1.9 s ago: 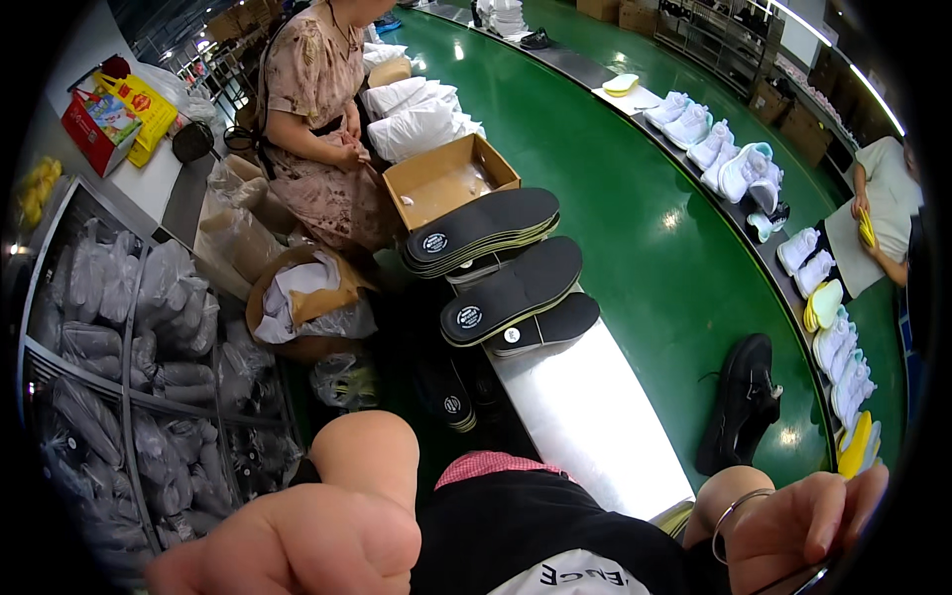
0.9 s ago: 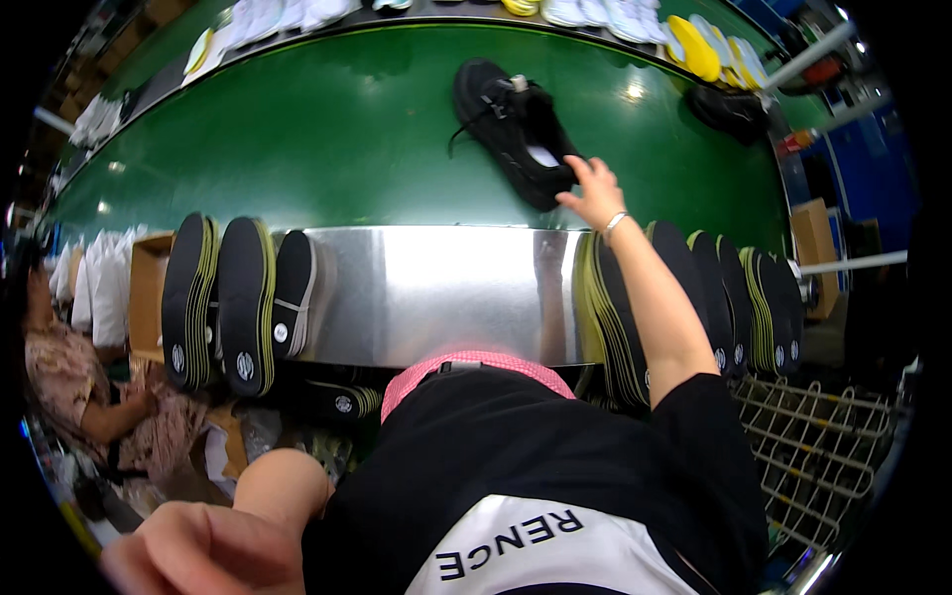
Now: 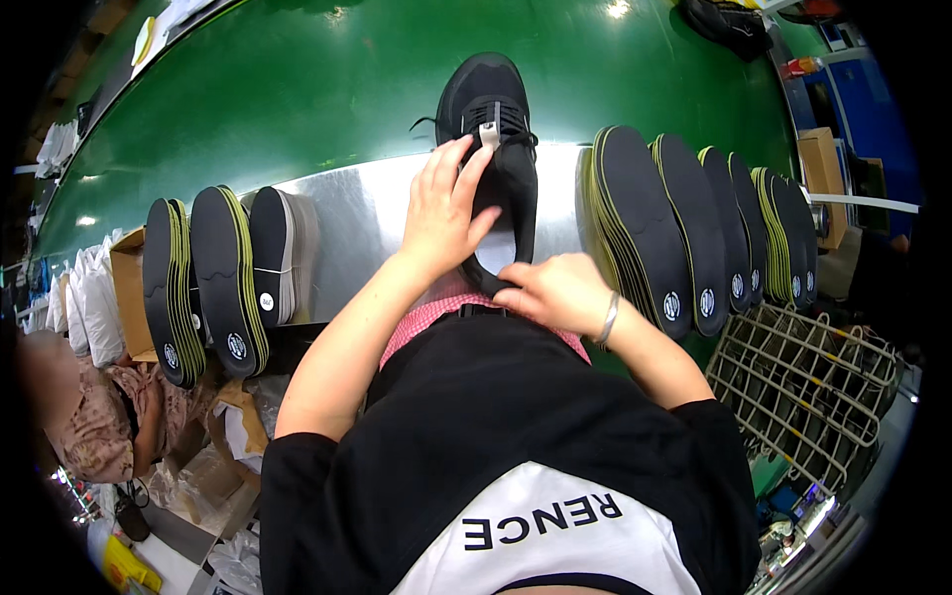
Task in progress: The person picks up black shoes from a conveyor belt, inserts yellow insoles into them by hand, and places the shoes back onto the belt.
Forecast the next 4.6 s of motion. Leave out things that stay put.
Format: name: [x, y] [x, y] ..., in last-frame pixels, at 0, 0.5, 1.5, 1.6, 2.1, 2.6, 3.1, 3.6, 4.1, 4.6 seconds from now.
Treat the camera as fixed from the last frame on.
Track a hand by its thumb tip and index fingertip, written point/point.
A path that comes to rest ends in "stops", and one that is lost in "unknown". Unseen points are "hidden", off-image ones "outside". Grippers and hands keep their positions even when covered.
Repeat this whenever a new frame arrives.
black shoe: [488, 167] [457, 178] [449, 185] [449, 185] [403, 188] [370, 205] [367, 180] stops
black shoe: [724, 25] [724, 25] [724, 25] [724, 25] [724, 25] [724, 25] [724, 25] [703, 16] [720, 56] [573, 49]
left hand: [491, 212]/[486, 147] [445, 141]/[438, 115] [439, 157]/[438, 129] [438, 157]/[437, 130] [346, 163]/[348, 140] [312, 188]/[305, 163] [466, 225]/[450, 199] [442, 235]/[421, 221] [463, 217]/[446, 200] [464, 211]/[437, 176]
right hand: [504, 301]/[514, 279] [476, 136]/[471, 139] [471, 132]/[459, 132] [470, 132]/[458, 133] [444, 206]/[451, 159] [661, 214]/[646, 194] [715, 73]/[717, 78] [727, 32]/[754, 31] [729, 29]/[741, 38] outside/[634, 5]

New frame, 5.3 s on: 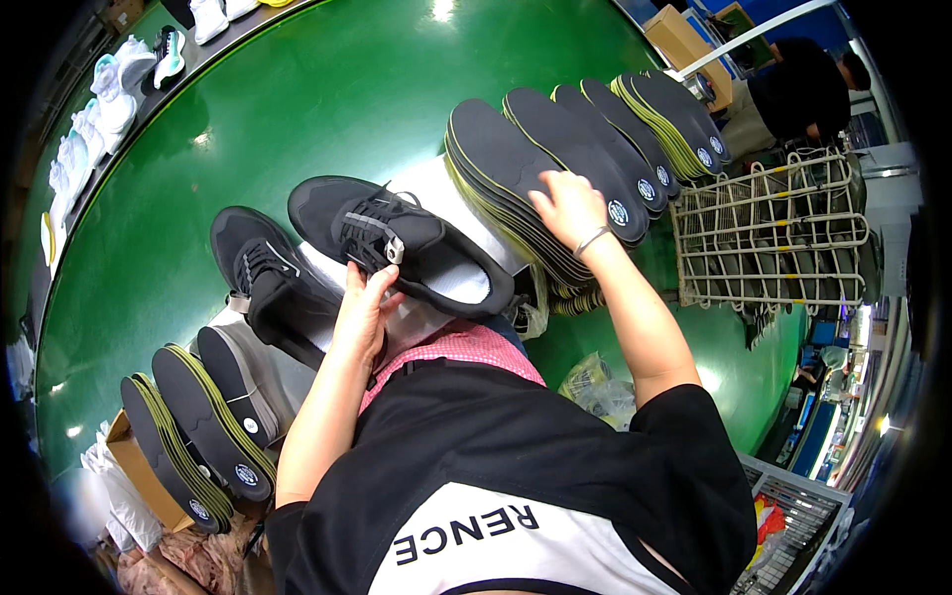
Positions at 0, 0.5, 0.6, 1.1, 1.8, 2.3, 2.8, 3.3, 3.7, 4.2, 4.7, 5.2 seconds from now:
black shoe: [275, 283] [275, 283] [275, 283] [275, 283] [275, 283] [275, 283] [275, 283] [300, 289] [292, 285] [302, 295] stops
black shoe: [399, 242] [410, 235] [386, 223] stops
black and yellow insole: [521, 171] [520, 169] [525, 165] [411, 272] [370, 297] [408, 294] [439, 312] [420, 344] [399, 329] [352, 319] [361, 314] [343, 305]
left hand: [392, 268]/[368, 249] [398, 250]/[371, 236] [390, 256]/[354, 231] [393, 274]/[397, 244] [360, 302]/[381, 278] [309, 316]/[315, 277] [324, 313]/[327, 298] [244, 262]/[231, 247] [290, 281]/[272, 258] [269, 276]/[277, 272] [261, 278]/[273, 278] [260, 280]/[269, 274]
right hand: [537, 194]/[548, 183] [537, 211]/[563, 184] [546, 209]/[572, 183] [515, 325]/[519, 271] [411, 358]/[411, 292] [458, 299]/[459, 284] [488, 314]/[486, 301] [454, 357]/[459, 346] [408, 341]/[411, 328] [373, 325]/[378, 317] [409, 350]/[396, 295] [380, 307]/[382, 299]

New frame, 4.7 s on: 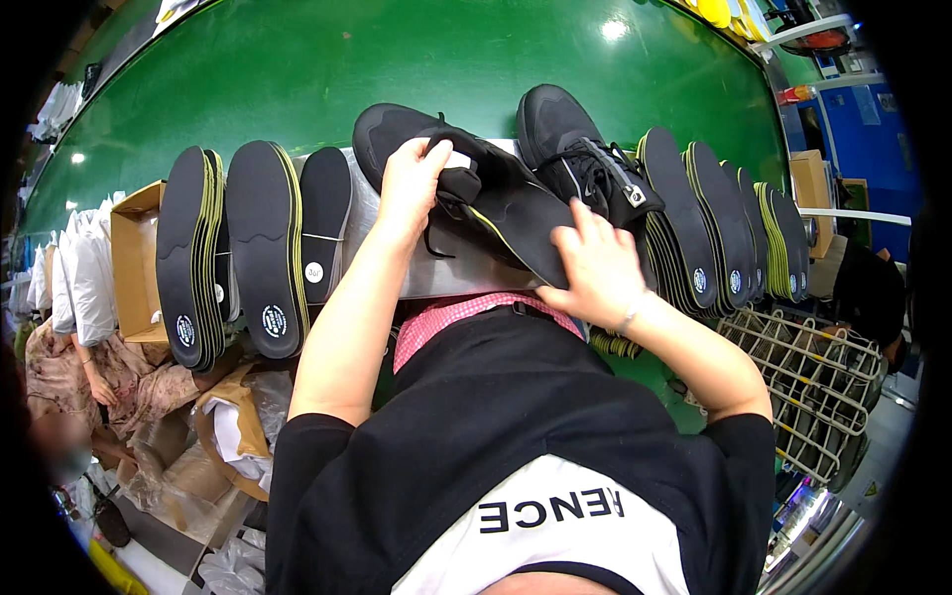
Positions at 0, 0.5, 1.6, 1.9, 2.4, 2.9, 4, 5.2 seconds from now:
black shoe: [443, 178] [448, 182] [448, 180] [448, 177] [409, 175] stops
black shoe: [580, 167] [580, 167] [580, 167] [580, 167] [580, 167] [593, 191] [622, 168] [565, 188]
black and yellow insole: [528, 231] [512, 212] [512, 219] [510, 215] [397, 241] stops
black and yellow insole: hidden hidden hidden hidden [728, 212] [719, 216] [662, 223] [666, 307]
left hand: [448, 138]/[452, 147] [451, 139]/[455, 141] [498, 212]/[440, 157] [494, 202]/[458, 153] [374, 166]/[374, 120] [586, 235]/[552, 169] [680, 234]/[667, 193] [628, 175]/[617, 174]
right hand: [547, 287]/[566, 234] [542, 236]/[546, 230] [553, 269]/[549, 255] [540, 275]/[542, 257] [708, 238]/[719, 222] [717, 263]/[732, 259] [664, 295]/[669, 284] [658, 279]/[657, 290]

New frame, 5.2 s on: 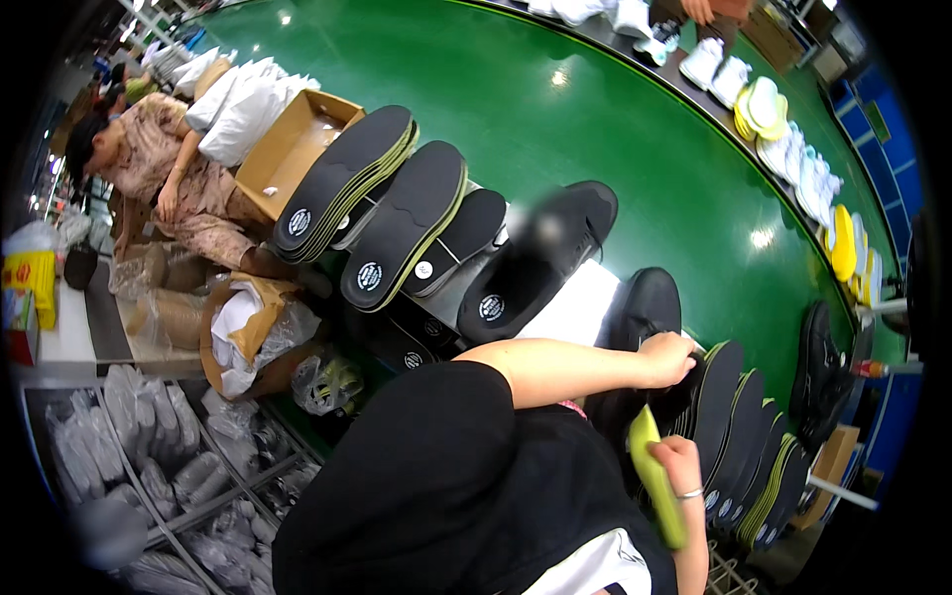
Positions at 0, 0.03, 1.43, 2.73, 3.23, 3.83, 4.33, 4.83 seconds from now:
black shoe: [538, 260] [538, 260] [538, 260] [538, 260] [538, 260] [538, 260] [559, 237] [541, 220]
black shoe: [643, 339] [642, 336] [649, 349] [645, 359] [645, 355] [633, 365] [608, 298] [608, 261]
black and yellow insole: [654, 476] [649, 471] [654, 402] [648, 412] [649, 408] [647, 413] [596, 344] hidden
left hand: [693, 358]/[686, 353] [691, 357]/[684, 352] [679, 340]/[676, 345] [676, 337]/[674, 342] [680, 338]/[679, 344] [666, 341]/[668, 341] [567, 322]/[523, 270] [569, 229]/[555, 202]
right hand: [664, 450]/[656, 459] [655, 443]/[653, 449] [646, 431]/[651, 428] [637, 466]/[634, 455] [635, 448]/[640, 421] [655, 435]/[668, 416] [605, 370]/[610, 372] [634, 415]/[635, 397]

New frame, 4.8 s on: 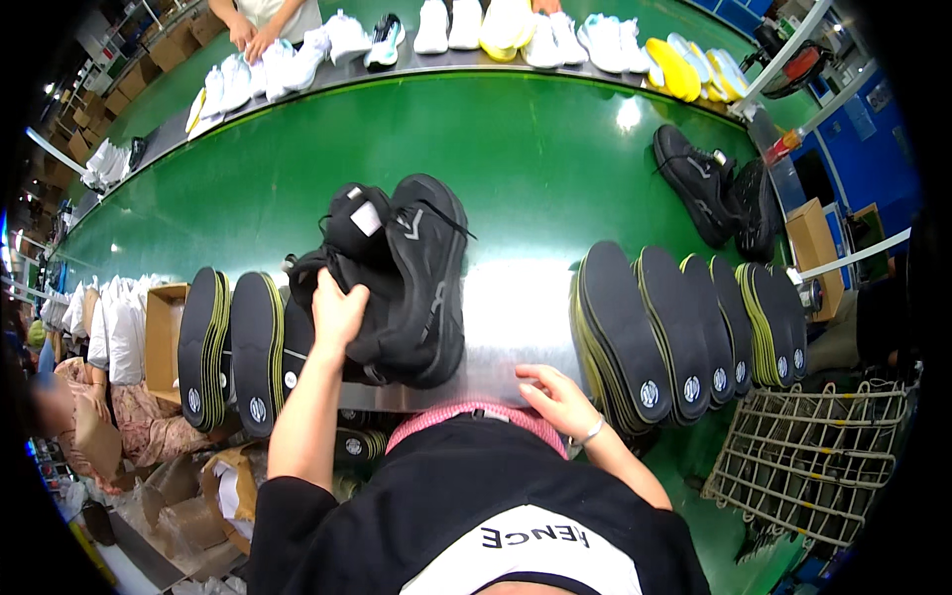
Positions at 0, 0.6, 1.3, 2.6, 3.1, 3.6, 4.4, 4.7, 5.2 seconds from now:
black shoe: [336, 290] [297, 203] stops
black shoe: [412, 280] [365, 187] stops
black shoe: [695, 183] [695, 183] [695, 183] [695, 183] [689, 179] [683, 163] [487, 307] stops
left hand: [357, 282]/[338, 268] outside/[295, 516] [276, 521]/[253, 314] unknown

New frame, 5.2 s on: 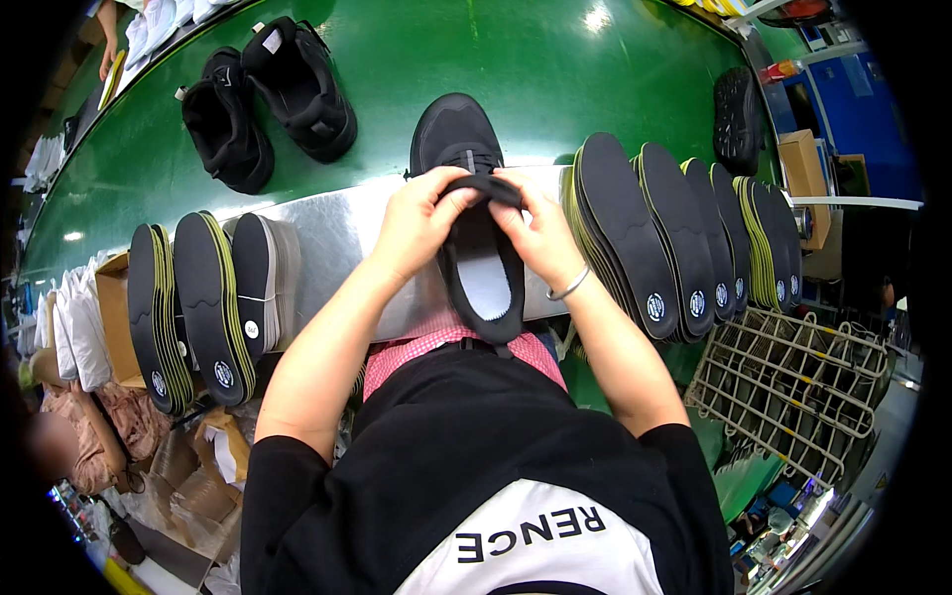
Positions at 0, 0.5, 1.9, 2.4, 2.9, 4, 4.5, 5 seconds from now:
black shoe: [470, 213] [446, 232] [448, 229] [460, 244] [460, 244] hidden hidden hidden
stack of black insoles: hidden hidden hidden hidden [678, 305] [671, 287] [666, 287] [661, 282]
left hand: [471, 198]/[469, 182] [438, 179]/[447, 187] [426, 208]/[420, 185] [379, 298]/[354, 266] [419, 359]/[397, 341] [639, 292]/[629, 269] [637, 278]/[629, 264] [630, 277]/[622, 263]
right hand: [492, 215]/[494, 182] [479, 174]/[459, 181] [505, 212]/[494, 202] [565, 411]/[560, 410] [560, 443]/[554, 443] [607, 433]/[618, 426] [615, 435]/[625, 426] [617, 436]/[625, 427]

